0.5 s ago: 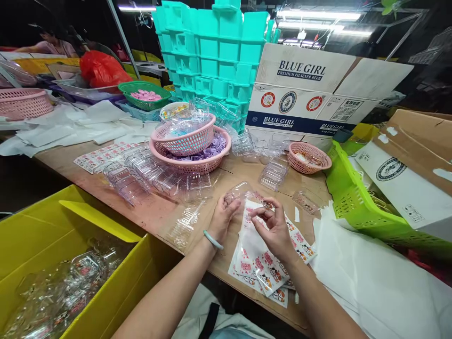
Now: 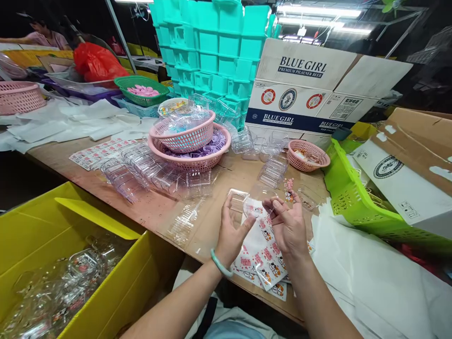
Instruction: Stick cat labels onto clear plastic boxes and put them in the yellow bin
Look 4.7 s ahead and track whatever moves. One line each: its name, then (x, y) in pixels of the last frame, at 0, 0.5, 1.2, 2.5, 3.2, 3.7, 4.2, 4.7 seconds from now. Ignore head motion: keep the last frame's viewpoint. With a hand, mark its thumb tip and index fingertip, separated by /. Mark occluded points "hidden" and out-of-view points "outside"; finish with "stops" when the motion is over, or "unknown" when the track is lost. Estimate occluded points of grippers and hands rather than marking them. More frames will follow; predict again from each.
cat label sheet: (261, 247) (261, 247) (261, 247) (261, 247) (275, 254) (273, 260) (271, 263) (272, 266)
clear plastic box: (247, 211) (248, 229) (251, 235) (305, 201) stops
cat label: (289, 190) (286, 230) (255, 236) (305, 201) stops
left hand: (251, 216)/(232, 195) (246, 233)/(244, 219) (240, 230)/(249, 223) (254, 229)/(252, 208) (270, 241)/(267, 228) (262, 239)/(259, 245) (268, 244)/(267, 250) (268, 245)/(270, 250)
right hand: (276, 203)/(291, 190) (267, 247)/(270, 232) (258, 238)/(258, 241) (307, 206)/(309, 196) (269, 241)/(268, 223) (261, 248)/(259, 231) (271, 247)/(262, 237) (270, 246)/(265, 242)

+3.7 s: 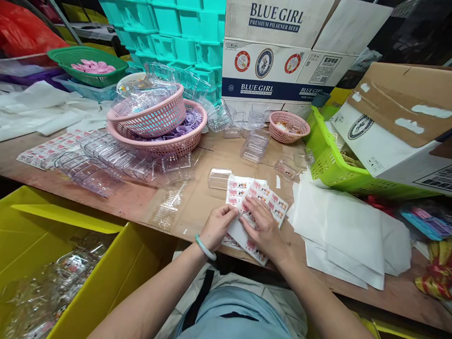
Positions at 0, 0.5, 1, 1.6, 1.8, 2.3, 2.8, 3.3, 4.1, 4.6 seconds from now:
cat label sheet: (252, 226) (251, 229) (252, 232) (252, 231) (252, 232) (253, 232) (260, 220) (254, 221) stops
clear plastic box: (220, 179) (220, 179) (220, 179) (220, 179) (220, 179) (220, 179) (220, 179) (220, 179) (239, 200) (241, 207)
cat label: hidden hidden hidden hidden hidden (245, 212) (279, 203) (242, 206) (239, 194) (239, 208)
left hand: (242, 210)/(240, 216) (247, 214)/(249, 219) (248, 215)/(251, 219) (244, 215)/(249, 219) (245, 216)/(250, 218) (246, 222)/(251, 220) (242, 223)/(240, 207) (235, 204)/(240, 205) (233, 196)/(236, 193) (233, 196)/(238, 194)
right hand: (243, 218)/(240, 203) (252, 216)/(244, 208) (251, 215)/(247, 212) (253, 210)/(250, 210) (246, 217)/(245, 212) (247, 217)/(247, 214) (285, 201)/(284, 199) (251, 205)/(249, 203) (247, 190)/(249, 192) (243, 204)/(247, 210)

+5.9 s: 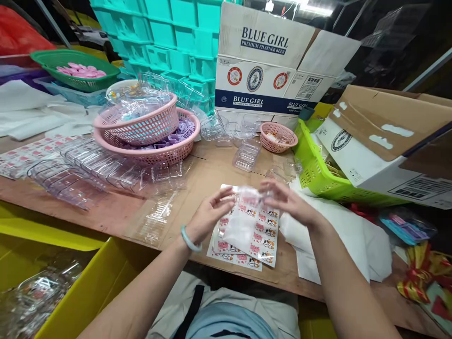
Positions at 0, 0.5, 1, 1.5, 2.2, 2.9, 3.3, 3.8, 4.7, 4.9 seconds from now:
cat label sheet: (252, 226) (251, 220) (239, 240) (240, 242) (241, 231) stops
clear plastic box: (251, 198) (282, 165) stops
clear plastic box: hidden hidden hidden hidden hidden (234, 143) (224, 182) (237, 214) (235, 217) (234, 217)
cat label: (251, 198) (283, 164) (283, 167) (283, 167) (283, 167) hidden hidden hidden hidden hidden
cat label: hidden hidden hidden (232, 216) (234, 206) (229, 191) (252, 163) (240, 217) (234, 221) (233, 221)
left hand: (235, 205)/(233, 189) (241, 204)/(236, 205) (238, 218)/(239, 220) (234, 221)/(237, 225) (233, 205)/(235, 209) (227, 192)/(229, 191) (213, 181)/(215, 174) (228, 211)/(233, 205) (226, 211)/(233, 204) (236, 225)/(233, 205)
right hand: (266, 197)/(261, 182) (277, 170)/(281, 161) (237, 220)/(234, 206) (235, 220)/(230, 219) (238, 217)/(244, 197) (233, 149)/(224, 144) (241, 176)/(258, 162) (243, 213)/(245, 217) (237, 217)/(239, 223) (238, 218)/(239, 221)

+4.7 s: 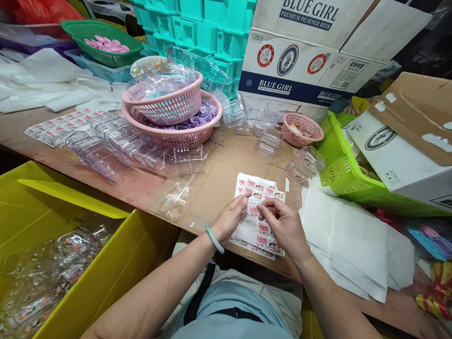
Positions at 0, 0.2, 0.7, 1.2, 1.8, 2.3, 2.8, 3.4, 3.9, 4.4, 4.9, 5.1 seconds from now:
cat label sheet: (257, 222) (257, 222) (257, 222) (255, 218) (251, 230) (256, 227) (257, 220) (249, 214) (257, 226) stops
clear plastic box: (256, 205) (254, 206) (263, 194) (282, 161) (283, 179) stops
clear plastic box: hidden hidden hidden hidden hidden hidden hidden (274, 136) (253, 146) (252, 147) (252, 153) (247, 155)
cat label: (258, 209) (256, 209) (266, 193) (283, 160) (284, 166) (284, 166) (284, 166) hidden hidden hidden hidden hidden
cat label: hidden hidden hidden hidden hidden (268, 187) (276, 186) (256, 175) (220, 153) (254, 157) (277, 140) (263, 142)
left hand: (248, 198)/(253, 193) (257, 213)/(254, 194) (261, 203)/(261, 183) (250, 194)/(244, 186) (255, 203)/(258, 210) (251, 207)/(252, 210) (248, 205)/(251, 196) (248, 177)/(251, 176) (220, 160)/(220, 154) (243, 155)/(245, 156) (250, 147)/(248, 149) (242, 157)/(239, 146)
right hand: (260, 206)/(261, 212) (261, 207)/(260, 210) (279, 208)/(271, 188) (282, 165)/(289, 151) (254, 202)/(248, 197) (277, 187)/(269, 185) (283, 180)/(278, 178) (266, 165)/(262, 171) (256, 141)/(248, 140) (263, 155)/(263, 158) (259, 146)/(274, 139) (253, 146)/(262, 140)

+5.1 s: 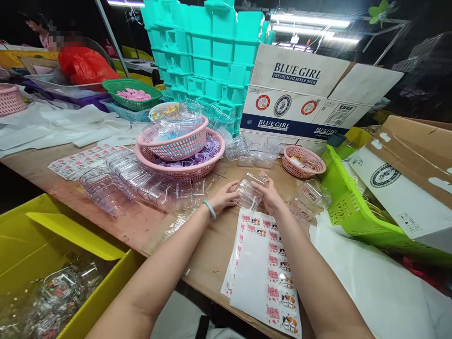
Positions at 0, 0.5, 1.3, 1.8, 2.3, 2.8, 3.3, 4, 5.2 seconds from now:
cat label sheet: (263, 275) (263, 275) (263, 275) (263, 275) (263, 275) (263, 275) (270, 277) (271, 293) (256, 256)
clear plastic box: (249, 191) (227, 216) (261, 258) (260, 257) (268, 259) (343, 248) stops
clear plastic box: (247, 197) (238, 211) stops
clear plastic box: (256, 182) (255, 193) (255, 193) (255, 193) (255, 193) (255, 193) (255, 193) (255, 193) (257, 183)
cat label: (265, 177) (269, 185) (266, 257) (265, 258) (267, 264) (337, 250) stops
left hand: (243, 194)/(241, 182) (223, 215)/(209, 197) (251, 251)/(252, 240) (253, 254)/(251, 241) (268, 269)/(262, 246) (256, 251)/(247, 225) (264, 242)/(261, 241) (266, 251)/(267, 264) (221, 213)/(234, 216)
right hand: (254, 181)/(264, 174) (254, 195)/(269, 178) (267, 268)/(268, 265) (264, 265)/(266, 267) (280, 274)/(282, 246) (305, 249)/(314, 251) (300, 253)/(307, 245) (275, 245)/(271, 240) (255, 201)/(259, 192)

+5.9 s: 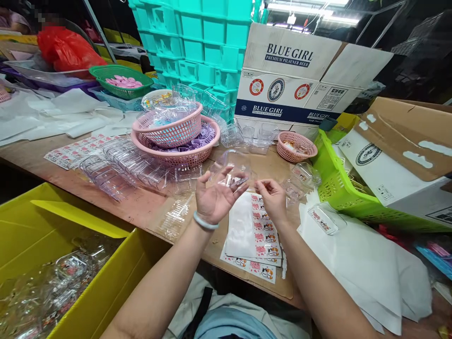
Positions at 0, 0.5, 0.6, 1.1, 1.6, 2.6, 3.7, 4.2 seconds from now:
clear plastic box: (234, 177) (235, 178) (235, 179) (235, 182) (235, 183) (252, 224) (252, 219) (295, 180)
clear plastic box: (233, 163) (235, 160) (237, 163) (238, 163) (231, 188) stops
cat label: hidden hidden hidden hidden (251, 176) (257, 224) (257, 221) (296, 180)
left hand: (211, 171)/(232, 166) (223, 161)/(227, 163) (226, 161)/(228, 163) (229, 162)/(228, 164) (229, 161)/(229, 162) (243, 218)/(244, 211) (256, 223)/(248, 211) (249, 211)/(242, 199)
right hand: (261, 182)/(257, 184) (243, 182)/(239, 183) (243, 181)/(240, 182) (244, 188)/(237, 186) (261, 179)/(261, 177) (260, 222)/(264, 223) (280, 216)/(297, 206) (294, 182)/(306, 170)

